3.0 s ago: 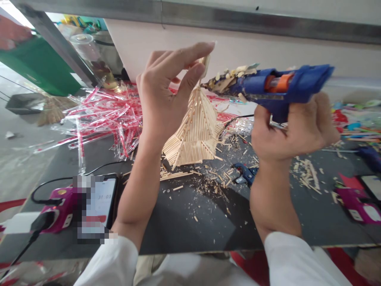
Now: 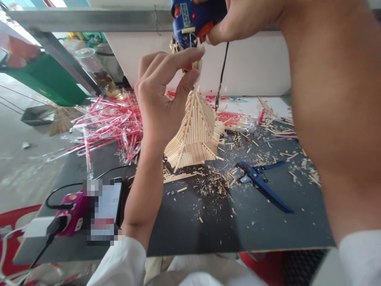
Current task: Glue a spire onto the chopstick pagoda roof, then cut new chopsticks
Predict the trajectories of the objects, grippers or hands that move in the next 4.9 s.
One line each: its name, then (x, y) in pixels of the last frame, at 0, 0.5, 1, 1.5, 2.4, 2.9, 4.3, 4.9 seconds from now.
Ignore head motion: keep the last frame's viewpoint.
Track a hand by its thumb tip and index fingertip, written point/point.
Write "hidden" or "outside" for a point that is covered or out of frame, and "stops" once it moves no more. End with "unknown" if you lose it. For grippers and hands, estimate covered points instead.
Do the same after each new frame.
blue hot glue gun: hidden hidden (246, 32) (289, 81) (260, 137) stops
left hand: (200, 72)/(204, 53) (202, 74)/(204, 55) (200, 74)/(200, 54) (202, 75)/(201, 55) (196, 71)/(194, 48) (201, 75)/(193, 52) (185, 99)/(191, 89) (183, 94)/(177, 91)

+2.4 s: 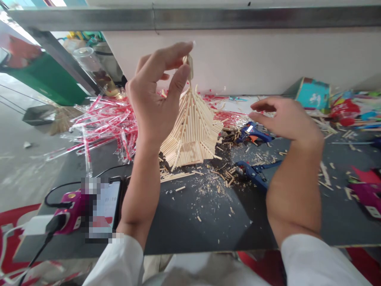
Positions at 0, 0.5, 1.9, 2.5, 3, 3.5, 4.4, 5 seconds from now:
blue hot glue gun: (255, 133) (255, 133) (255, 133) (255, 133) (255, 133) (255, 133) (255, 133) (273, 108)
small wooden chopstick spire: (189, 65) (196, 66) (190, 65) (191, 65) (189, 65) (190, 65) (191, 69) (191, 68)
left hand: (190, 69)/(188, 46) (195, 73)/(187, 50) (182, 98)/(187, 88) (179, 92)/(173, 90) (187, 108)/(189, 92) (188, 105)/(196, 37) (189, 109)/(201, 50) (188, 111)/(193, 48)
right hand: (250, 115)/(250, 110) (212, 69)/(205, 49) (190, 75)/(188, 52) (191, 76)/(190, 49) (190, 75)/(187, 51) (191, 76)/(191, 49) unknown

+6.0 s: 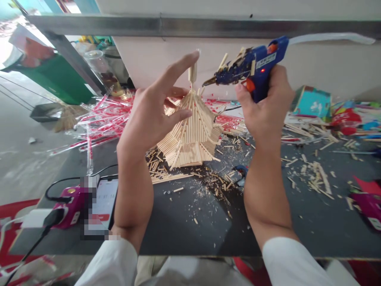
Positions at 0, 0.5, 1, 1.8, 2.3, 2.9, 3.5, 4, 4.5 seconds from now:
blue hot glue gun: (256, 68) (244, 70) (240, 72) (282, 99) (266, 128) stops
left hand: (192, 112)/(204, 56) (191, 114)/(205, 55) (188, 113)/(208, 55) (193, 111)/(204, 56) (194, 112)/(208, 54) (197, 111)/(208, 51) (192, 112)/(208, 52) (192, 113)/(207, 51) (192, 112)/(210, 47)
right hand: (239, 87)/(250, 79) (233, 90)/(243, 78) (232, 89)/(241, 77) (263, 110)/(281, 113) (255, 93)/(251, 91) (204, 99)/(197, 100) (256, 90)/(258, 89) (286, 116)/(274, 117) (203, 114)/(200, 91)

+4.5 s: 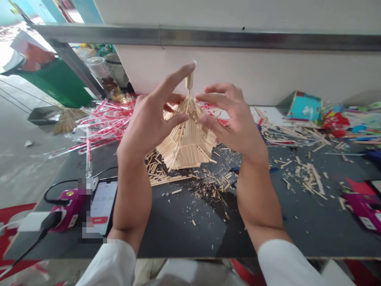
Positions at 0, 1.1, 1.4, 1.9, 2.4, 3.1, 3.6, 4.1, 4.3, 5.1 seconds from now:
left hand: (188, 116)/(203, 61) (185, 114)/(199, 66) (184, 116)/(197, 65) (186, 116)/(198, 65) (183, 116)/(199, 62) (184, 113)/(198, 65) stops
right hand: (199, 118)/(196, 98) (185, 97)/(192, 85) (188, 91)/(197, 88) (221, 73)/(219, 93) (248, 127)/(241, 127) (242, 179)/(237, 178) (243, 174)/(238, 177) (248, 154)/(244, 166) (241, 140)/(235, 140) (181, 92)/(193, 95)

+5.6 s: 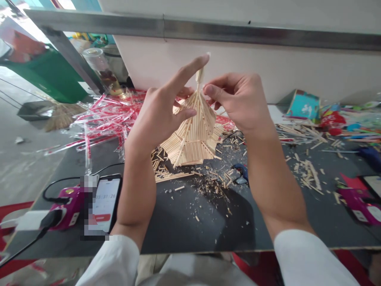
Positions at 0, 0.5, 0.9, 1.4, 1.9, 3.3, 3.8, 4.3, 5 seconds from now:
left hand: (198, 110)/(215, 56) (195, 111)/(214, 53) (192, 109)/(215, 55) (193, 110)/(215, 50) (195, 111)/(214, 41) (191, 111)/(204, 44) (194, 114)/(195, 57) (195, 112)/(192, 64) (185, 91)/(194, 79)
right hand: (200, 87)/(203, 91) (196, 90)/(200, 90) (205, 76)/(210, 83) (247, 87)/(244, 102) (256, 94)/(249, 113) (226, 159)/(221, 162) unknown

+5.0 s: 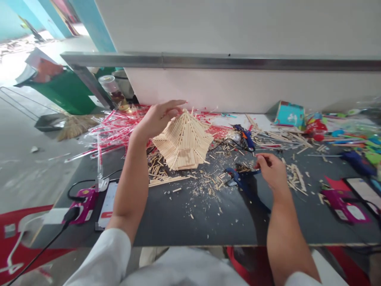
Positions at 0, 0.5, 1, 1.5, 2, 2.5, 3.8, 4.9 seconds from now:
blue hot glue gun: (245, 137) (245, 137) (245, 137) (245, 137) (245, 137) (245, 137) (272, 92) (223, 99)
small wooden chopstick spire: hidden hidden (177, 102) (181, 101) (186, 100) (177, 98) (182, 101) (181, 101)
left hand: (178, 112)/(185, 103) (181, 113)/(182, 111) (174, 102)/(173, 98) (184, 108)/(176, 95) (191, 104)/(185, 98) (178, 105)/(170, 92) (184, 104)/(178, 95) (181, 108)/(175, 94)

